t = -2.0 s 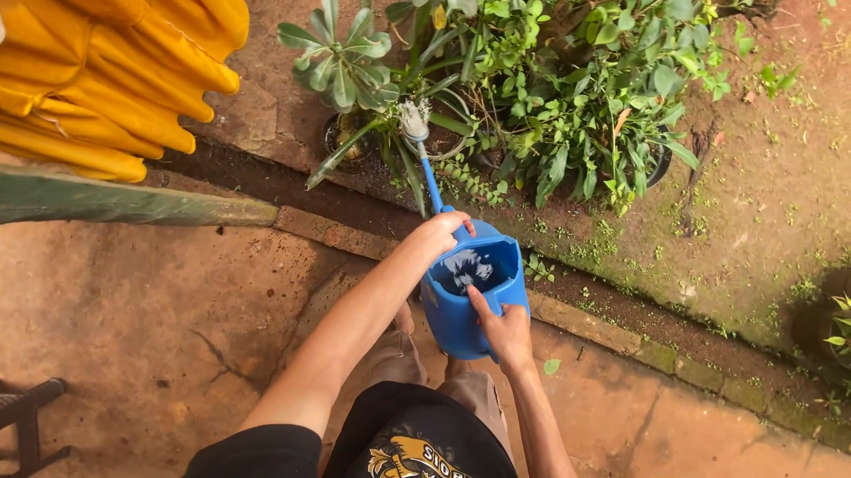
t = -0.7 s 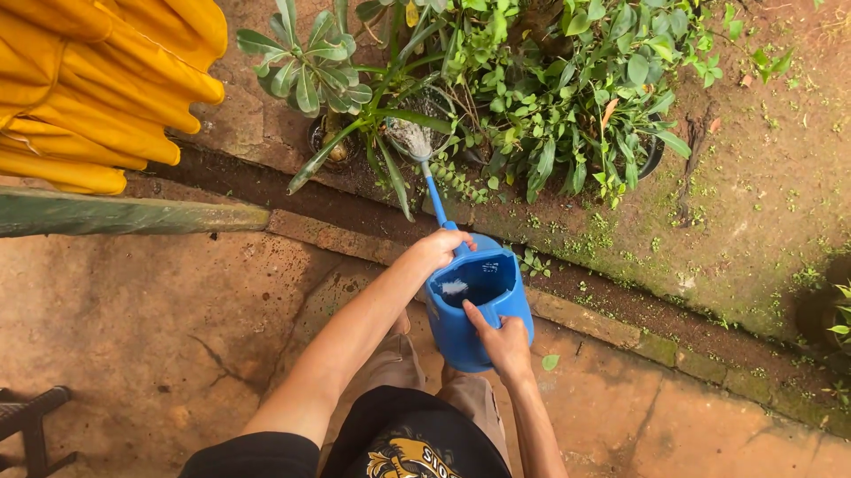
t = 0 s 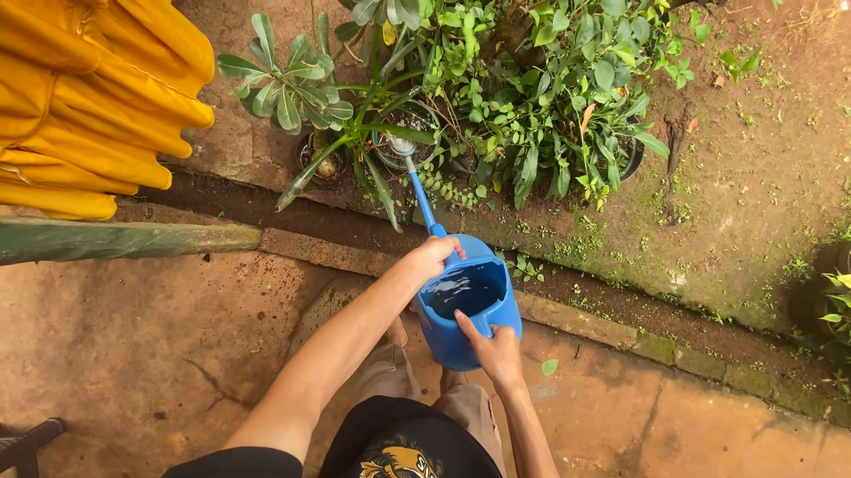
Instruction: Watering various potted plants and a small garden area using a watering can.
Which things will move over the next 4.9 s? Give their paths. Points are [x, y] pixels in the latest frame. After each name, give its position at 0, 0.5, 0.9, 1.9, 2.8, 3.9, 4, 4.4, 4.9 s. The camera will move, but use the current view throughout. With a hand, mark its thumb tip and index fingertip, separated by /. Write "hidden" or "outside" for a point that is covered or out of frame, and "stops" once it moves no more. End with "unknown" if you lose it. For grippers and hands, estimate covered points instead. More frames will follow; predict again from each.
blue plastic watering can: [467, 301] [503, 319] [592, 338] [655, 270] [667, 264] [804, 300] [819, 303] [822, 309] [812, 306]
left hand: [460, 244]/[461, 246] [497, 263]/[497, 267] [564, 277]/[565, 279] [594, 215]/[595, 217] [606, 210]/[606, 211] [738, 243]/[734, 245] [752, 243]/[746, 247] [747, 252]/[742, 258] [747, 246]/[738, 251]
right hand: [459, 317]/[472, 346] [519, 345]/[529, 378] [621, 368]/[633, 392] [701, 284]/[717, 308] [728, 269]/[733, 286] outside outside outside outside

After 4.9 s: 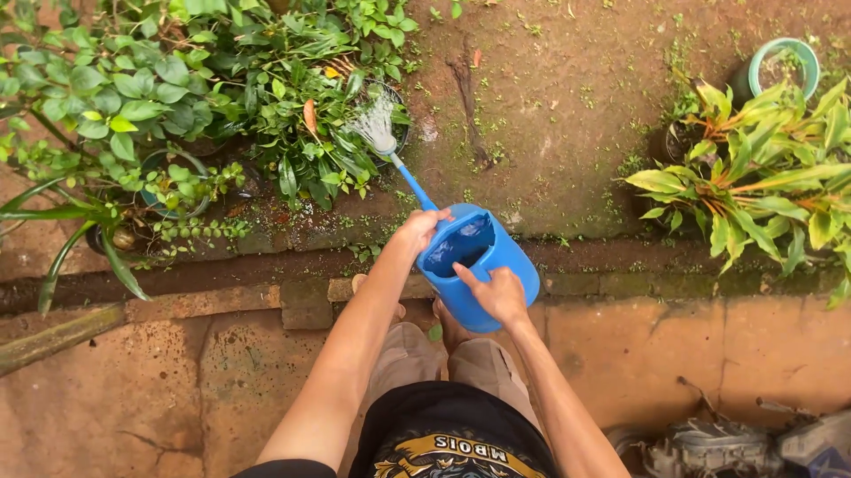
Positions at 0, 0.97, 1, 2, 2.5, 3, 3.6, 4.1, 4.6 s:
blue plastic watering can: [476, 266] [487, 268] [487, 268] [491, 272] [511, 260] [507, 212] [475, 116] [360, 57] [315, 77]
left hand: [448, 210]/[450, 215] [456, 218]/[457, 223] [456, 218]/[457, 223] [456, 222]/[459, 227] [470, 212]/[471, 216] [461, 169]/[465, 175] [408, 99]/[416, 101] [300, 59]/[308, 65] [269, 56]/[265, 60]
right hand: [458, 270]/[479, 294] [468, 271]/[495, 292] [469, 271]/[495, 292] [473, 278]/[500, 296] [490, 264]/[521, 283] [486, 213]/[523, 227] [438, 109]/[485, 116] [319, 53]/[374, 56] [231, 43]/[289, 55]

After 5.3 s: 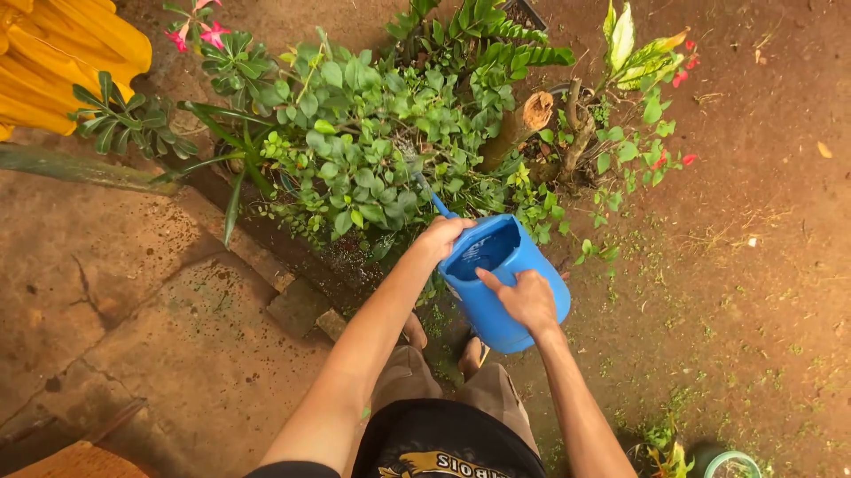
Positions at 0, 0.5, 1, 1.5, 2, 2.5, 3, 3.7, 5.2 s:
blue plastic watering can: [503, 280] [501, 272] [499, 268] [485, 262] [481, 271] [474, 295] [476, 302] [514, 332] [512, 355]
left hand: [472, 221]/[473, 225] [469, 216]/[471, 220] [461, 215]/[462, 220] [446, 212]/[447, 216] [443, 221]/[445, 225] [438, 245]/[441, 248] [439, 251]/[441, 255] [507, 268]/[504, 276] [493, 300]/[506, 287]
right hand: [480, 275]/[507, 301] [478, 269]/[510, 292] [467, 266]/[500, 284] [445, 261]/[481, 279] [444, 269]/[479, 287] [443, 290]/[470, 308] [447, 300]/[471, 320] [504, 320]/[514, 350] [520, 348]/[518, 357]

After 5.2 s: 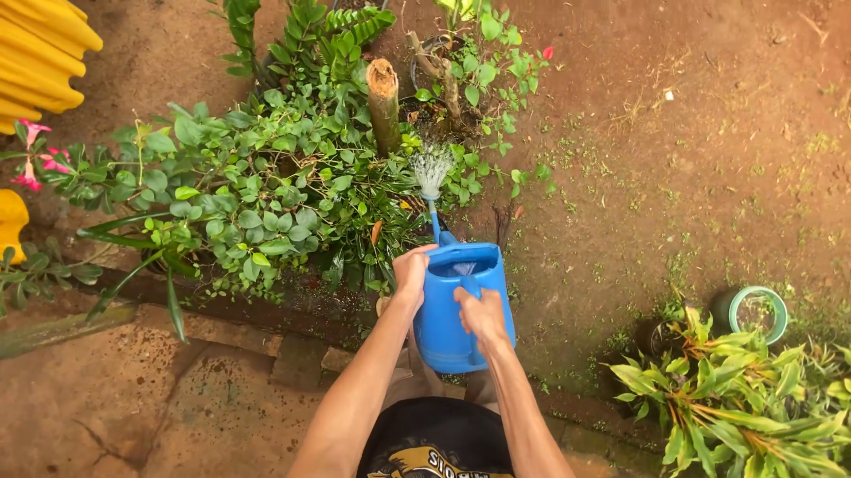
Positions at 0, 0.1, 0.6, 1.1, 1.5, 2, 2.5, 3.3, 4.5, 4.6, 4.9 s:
blue plastic watering can: [460, 303] [467, 300] [527, 268] [571, 268] [575, 264] [603, 227] [743, 115] outside outside outside outside
left hand: [425, 263]/[434, 245] [430, 261]/[439, 242] [472, 251]/[473, 231] [516, 245]/[515, 226] [516, 244]/[513, 224] [540, 218]/[533, 197] [663, 142]/[645, 124] outside outside outside outside
right hand: [457, 293]/[459, 302] [462, 290]/[465, 299] [522, 267]/[529, 276] [568, 261]/[574, 268] [572, 256]/[578, 263] [610, 214]/[616, 218] [748, 107]/[759, 113] outside outside outside outside

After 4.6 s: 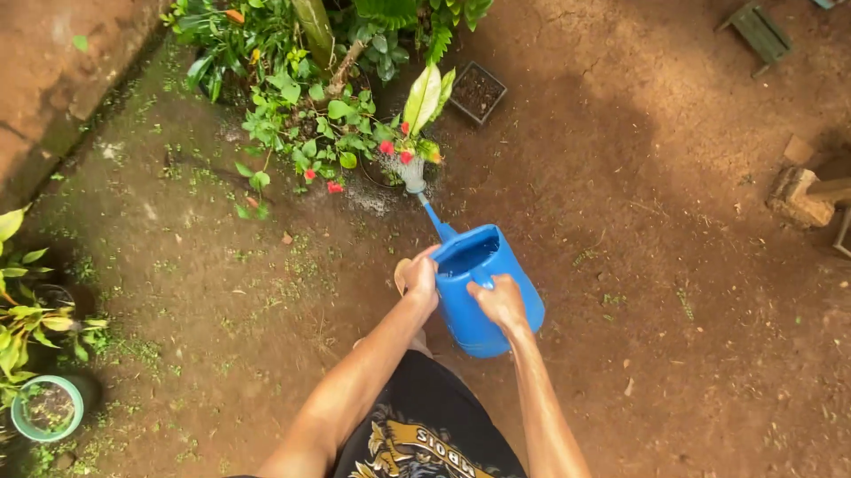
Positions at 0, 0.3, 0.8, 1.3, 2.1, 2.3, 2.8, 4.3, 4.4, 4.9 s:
blue plastic watering can: [484, 288] [509, 273] [571, 236] [635, 174] outside outside outside outside outside outside
left hand: [433, 272]/[439, 253] [453, 259]/[455, 239] [511, 241]/[503, 222] [571, 190]/[558, 174] outside outside outside outside outside outside
right hand: [472, 292]/[475, 301] [497, 268]/[501, 273] [566, 234]/[567, 239] [635, 169]/[639, 174] outside outside outside outside outside outside

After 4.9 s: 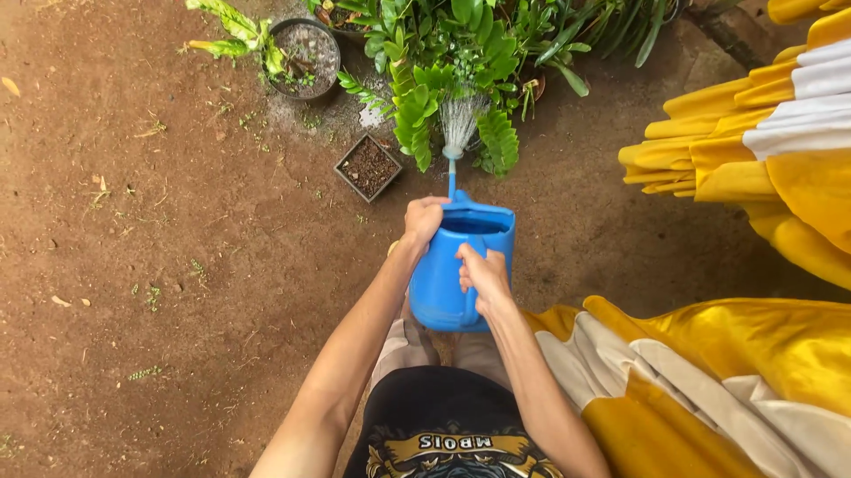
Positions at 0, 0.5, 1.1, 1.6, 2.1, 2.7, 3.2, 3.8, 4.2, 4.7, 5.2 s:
blue plastic watering can: [461, 264] [457, 268] [455, 261] [457, 254] [443, 261] [469, 239] [472, 225] [483, 191] [483, 201] [486, 192] [466, 219]
left hand: [437, 212]/[449, 202] [447, 209]/[445, 213] [438, 199]/[432, 216] [441, 190]/[435, 208] [435, 193]/[429, 213] [483, 161]/[470, 185] [486, 145]/[469, 171] [509, 107]/[485, 134] [505, 120]/[487, 145] [504, 113]/[485, 139] [451, 143]/[441, 170]
right hand: [458, 253]/[465, 261] [453, 251]/[457, 260] [449, 242]/[453, 253] [450, 233]/[454, 243] [443, 235]/[451, 245] [477, 214]/[476, 224] [482, 196]/[483, 207] [496, 158]/[497, 172] [497, 168]/[500, 181] [498, 162]/[497, 174] [459, 189]/[460, 200]

